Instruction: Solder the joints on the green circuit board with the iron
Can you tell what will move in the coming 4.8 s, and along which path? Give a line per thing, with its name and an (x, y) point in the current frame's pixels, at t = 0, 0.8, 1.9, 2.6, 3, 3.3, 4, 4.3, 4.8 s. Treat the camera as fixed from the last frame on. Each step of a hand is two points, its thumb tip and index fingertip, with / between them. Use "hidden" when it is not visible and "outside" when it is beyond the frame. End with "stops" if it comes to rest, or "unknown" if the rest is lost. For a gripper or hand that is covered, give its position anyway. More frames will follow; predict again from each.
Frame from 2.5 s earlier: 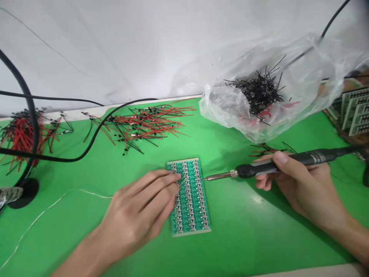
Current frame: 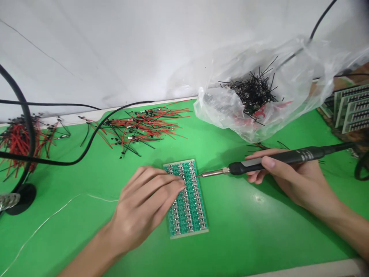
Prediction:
thin silver solder wire: (72, 199) (72, 199) (66, 201) (58, 196) (58, 197) (55, 195) (50, 198) (55, 201) (66, 206)
left hand: (177, 191)/(187, 186) (178, 193)/(187, 187) (174, 194)/(181, 187) (164, 192)/(174, 184) (159, 195)/(171, 184) (158, 191)/(173, 185) (155, 191)/(160, 182) (156, 192)/(162, 190) (169, 199)/(174, 196)
right hand: (260, 162)/(248, 157) (255, 158)/(246, 159) (254, 153)/(246, 162) (257, 149)/(250, 161) (263, 155)/(253, 163) (261, 160)/(251, 168) (261, 158)/(251, 165) (259, 158)/(249, 164) (257, 158)/(248, 163)

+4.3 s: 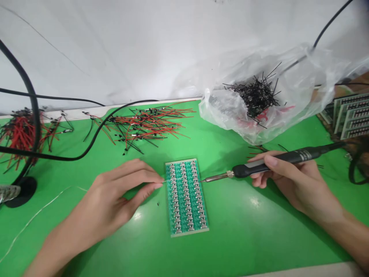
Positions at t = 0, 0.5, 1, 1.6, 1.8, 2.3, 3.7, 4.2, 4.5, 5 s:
black soldering iron: (271, 162) (269, 162) (269, 162) (269, 162) (269, 162) (269, 162) (268, 168) (265, 168) stops
thin silver solder wire: (62, 192) (73, 198) (74, 197) (76, 196) (76, 196) (77, 196) (71, 197) stops
left hand: (159, 188)/(165, 187) (171, 196)/(177, 193) (172, 196)/(178, 189) (171, 196)/(179, 189) (170, 196)/(179, 189) (167, 195)/(180, 189) (168, 197)/(178, 193) (165, 196)/(177, 192) (165, 197)/(177, 192) (163, 196)/(179, 190)
right hand: (262, 159)/(251, 165) (260, 159)/(250, 164) (261, 159)/(251, 161) (262, 161)/(250, 161) (261, 161)/(250, 161) (260, 160)/(250, 161) (261, 167)/(249, 165) (258, 169)/(246, 166) stops

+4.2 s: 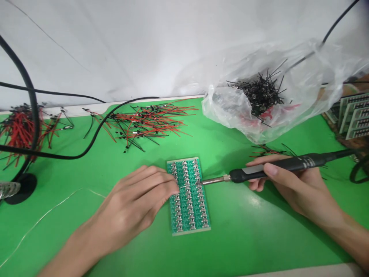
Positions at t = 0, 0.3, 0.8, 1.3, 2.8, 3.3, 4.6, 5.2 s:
thin silver solder wire: (71, 195) (71, 195) (72, 195) (71, 197) (61, 195) (79, 202) (81, 200) (72, 204)
left hand: (166, 194)/(178, 191) (166, 195)/(179, 190) (164, 195)/(181, 188) (168, 194)/(182, 188) (158, 188)/(177, 184) (177, 194)/(187, 184) (176, 196)/(188, 189) (174, 193)/(181, 189)
right hand: (262, 168)/(250, 165) (261, 169)/(249, 165) (262, 169)/(251, 166) (262, 167)/(250, 168) (269, 163)/(259, 165) (267, 162)/(257, 163) (265, 161)/(256, 165) (272, 160)/(261, 166)

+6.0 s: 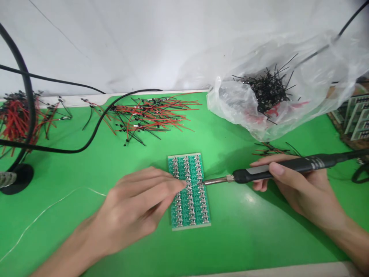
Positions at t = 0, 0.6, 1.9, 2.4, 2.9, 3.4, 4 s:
black soldering iron: (273, 169) (273, 170) (282, 170) (298, 169) (285, 161) stops
thin silver solder wire: (69, 194) (73, 194) (64, 192) (71, 196) (74, 190) (71, 186) (72, 187)
green circuit board: (189, 191) (189, 191) (190, 191) (195, 175) stops
left hand: (176, 194)/(188, 190) (172, 192)/(188, 189) (171, 185)/(177, 180) (180, 175)/(189, 171) (179, 171)/(189, 165) (177, 174)/(185, 169) (166, 165)/(177, 157)
right hand: (267, 167)/(255, 164) (267, 167)/(255, 165) (275, 168)/(262, 167) (296, 164)/(278, 164) (278, 159)/(265, 158) (278, 161)/(264, 162) (274, 158)/(262, 160)

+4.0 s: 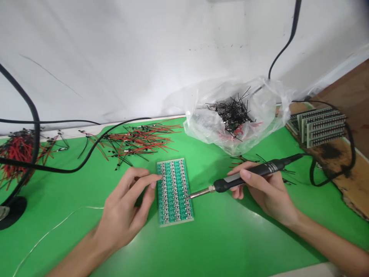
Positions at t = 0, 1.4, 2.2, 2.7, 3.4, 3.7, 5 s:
thin silver solder wire: (70, 215) (69, 218) (73, 217) (72, 220) (71, 221) (70, 223) (69, 226)
left hand: (153, 186)/(162, 178) (160, 200)/(168, 196) (160, 200)/(170, 195) (161, 199)/(168, 195) (160, 205)/(168, 198) (159, 206)/(168, 198) (162, 206)/(170, 200)

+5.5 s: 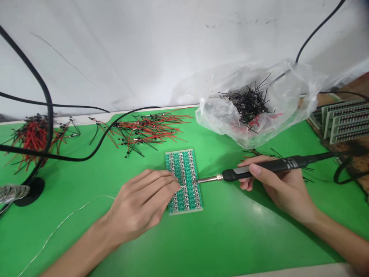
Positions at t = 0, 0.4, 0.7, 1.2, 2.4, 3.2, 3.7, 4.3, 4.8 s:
left hand: (170, 193)/(180, 188) (170, 193)/(180, 188) (171, 193)/(181, 188) (171, 194)/(181, 189) (174, 194)/(184, 188) (172, 193)/(182, 181) (172, 194)/(183, 186) (173, 194)/(183, 190) (175, 194)/(182, 192)
right hand: (249, 169)/(240, 166) (247, 167)/(240, 166) (249, 165)/(242, 166) (250, 168)/(242, 168) (248, 168)/(242, 168) (254, 172)/(245, 171) stops

